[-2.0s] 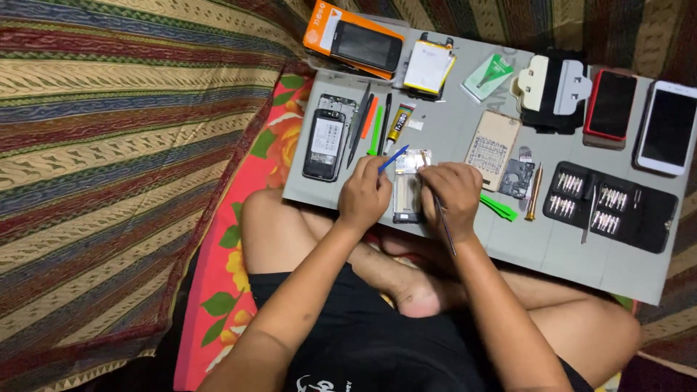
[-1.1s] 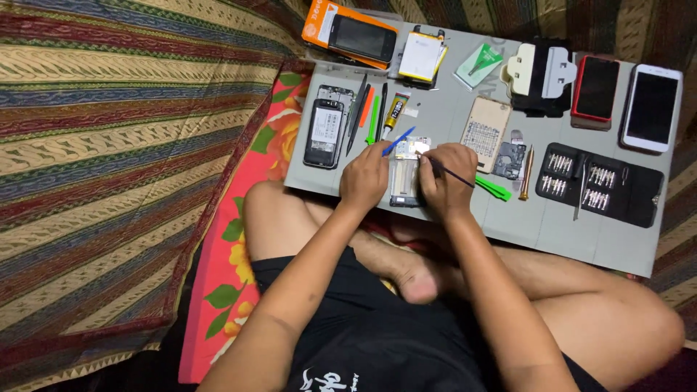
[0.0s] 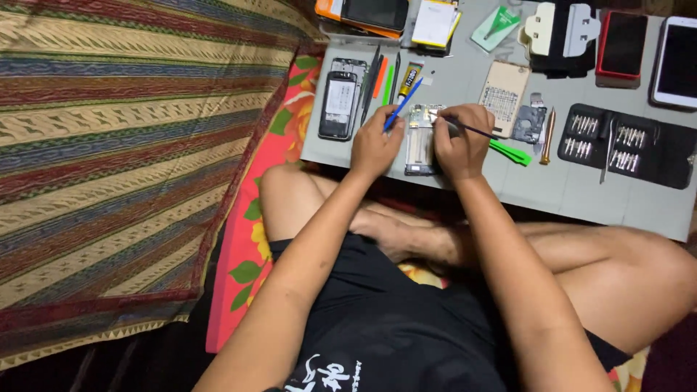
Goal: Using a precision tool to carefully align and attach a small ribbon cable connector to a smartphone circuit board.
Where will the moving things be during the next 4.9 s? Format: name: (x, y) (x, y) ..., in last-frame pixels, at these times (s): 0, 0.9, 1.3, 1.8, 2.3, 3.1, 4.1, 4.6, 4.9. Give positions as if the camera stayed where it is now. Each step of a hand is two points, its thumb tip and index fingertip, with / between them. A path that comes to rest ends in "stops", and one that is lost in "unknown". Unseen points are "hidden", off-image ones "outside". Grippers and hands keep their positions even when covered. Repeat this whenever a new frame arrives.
thin dark purple brush: (466, 126) (452, 125) (453, 126) (452, 124) (447, 127) (444, 130) (444, 124) (441, 131) (446, 126)
left hand: (400, 125)/(397, 112) (400, 118)/(394, 97) (401, 121)/(396, 104) stops
right hand: (438, 118)/(440, 117) (427, 110)/(428, 109) (430, 109)/(430, 108) (428, 109)/(428, 109) (425, 109)/(426, 108) (420, 114)/(420, 111) (423, 109)/(423, 106) (419, 114)/(418, 111) (424, 111)/(423, 107)

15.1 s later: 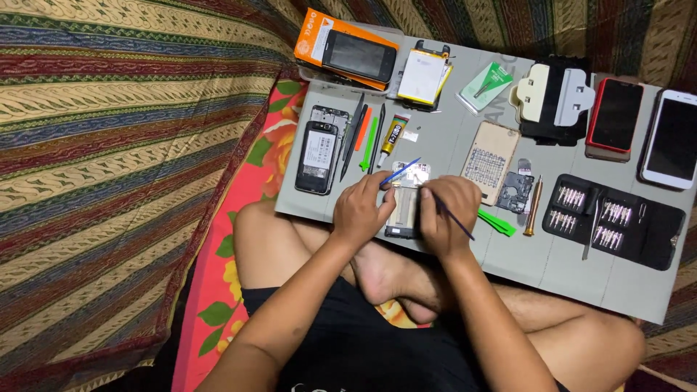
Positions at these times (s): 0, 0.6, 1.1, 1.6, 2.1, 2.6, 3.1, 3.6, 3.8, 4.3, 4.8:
thin dark purple brush: (446, 211) (444, 210) (442, 211) (442, 209) (438, 212) (441, 209) (440, 210) (440, 211) (438, 213) (446, 207) (433, 213)

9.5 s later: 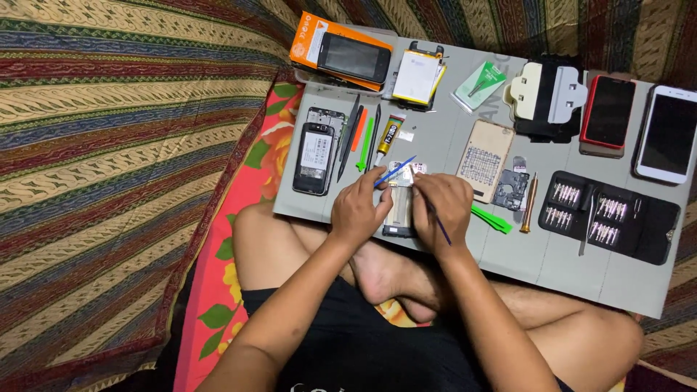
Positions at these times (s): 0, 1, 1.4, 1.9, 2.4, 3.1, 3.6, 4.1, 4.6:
right hand: (412, 186)/(411, 184) (421, 182)/(419, 182) (418, 184)/(418, 183) (411, 187)/(411, 186) (424, 181)/(423, 180) (425, 180)/(424, 180) (410, 187)/(410, 185) (420, 181)/(419, 181) (411, 185)/(411, 184)

